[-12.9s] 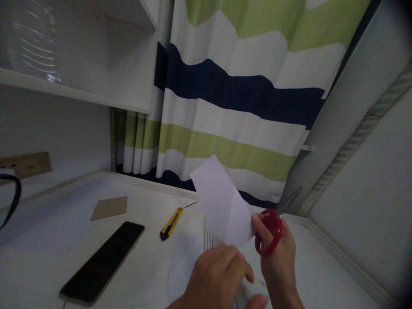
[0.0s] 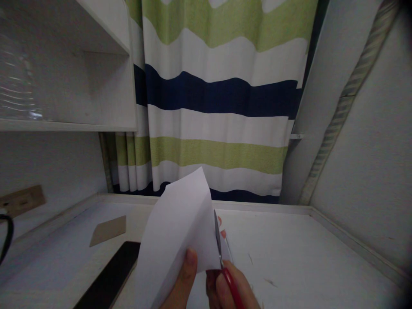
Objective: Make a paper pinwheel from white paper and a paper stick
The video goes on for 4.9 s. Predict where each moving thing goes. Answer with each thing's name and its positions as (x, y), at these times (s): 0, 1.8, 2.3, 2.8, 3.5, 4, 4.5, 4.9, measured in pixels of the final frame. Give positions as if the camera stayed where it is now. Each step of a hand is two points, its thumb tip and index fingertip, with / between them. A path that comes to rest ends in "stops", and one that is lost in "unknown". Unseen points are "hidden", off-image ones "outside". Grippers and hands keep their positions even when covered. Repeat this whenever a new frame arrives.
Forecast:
red-handled scissors: hidden hidden hidden (237, 251) (287, 276) outside outside (256, 240)
larger white paper sheet: hidden hidden hidden (177, 238) (152, 293) (134, 307) outside outside
smaller white paper sheet: hidden hidden hidden outside outside outside (187, 296) (209, 262)

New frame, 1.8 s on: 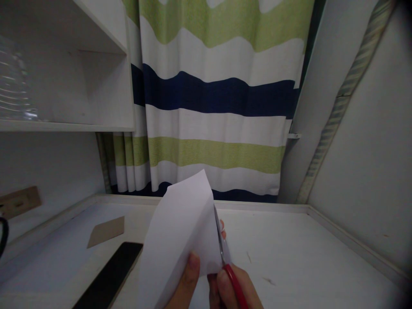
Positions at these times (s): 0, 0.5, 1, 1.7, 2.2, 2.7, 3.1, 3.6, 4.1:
red-handled scissors: hidden hidden (234, 250) (285, 275) outside outside (251, 240) (218, 268) (214, 272)
larger white paper sheet: hidden hidden (174, 237) (151, 292) (133, 306) outside (114, 302) stops
smaller white paper sheet: hidden hidden outside outside outside (185, 296) (207, 262) (205, 224) (196, 241)

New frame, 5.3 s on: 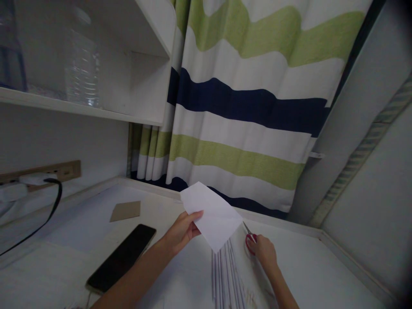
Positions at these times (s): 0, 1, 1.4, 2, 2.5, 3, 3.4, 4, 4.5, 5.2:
smaller white paper sheet: (211, 215) (209, 213) (201, 211) (199, 207) (191, 214) (192, 206) (218, 261) (220, 270) (221, 263) (220, 287)
left hand: (205, 214)/(206, 208) (213, 220)/(218, 213) (215, 223)/(218, 211) (205, 218)/(232, 225) (217, 237)/(226, 231) (204, 221)/(209, 213) (216, 275)/(213, 243) (226, 249)/(222, 253) (226, 248)/(220, 252) (227, 259)/(221, 261)
right hand: (250, 240)/(252, 236) (242, 229)/(240, 218) (229, 244)/(218, 232) (219, 261)/(207, 248) (219, 259)/(212, 246) (219, 244)/(215, 234) (236, 274)/(236, 265) (234, 229)/(235, 225) (223, 245)/(222, 247) (226, 242)/(229, 252)

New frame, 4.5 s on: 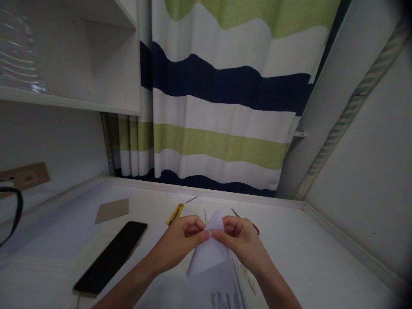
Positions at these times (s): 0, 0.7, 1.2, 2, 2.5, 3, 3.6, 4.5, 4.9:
smaller white paper sheet: (210, 249) (209, 272) (203, 277) (203, 288) (202, 288) (206, 288) stops
left hand: (213, 234)/(208, 239) (214, 245)/(209, 247) (213, 241)/(207, 248) (216, 256)/(204, 266) (216, 256)/(201, 265) (217, 250)/(208, 269) (219, 257)/(202, 268) (219, 258)/(202, 273) (220, 263)/(202, 275)
right hand: (211, 232)/(210, 233) (213, 228)/(217, 237) (213, 228)/(221, 240) (212, 237)/(218, 250) (211, 241)/(216, 244) (213, 237)/(218, 247) (213, 237)/(217, 250) (217, 237)/(217, 247) (220, 235)/(217, 248)

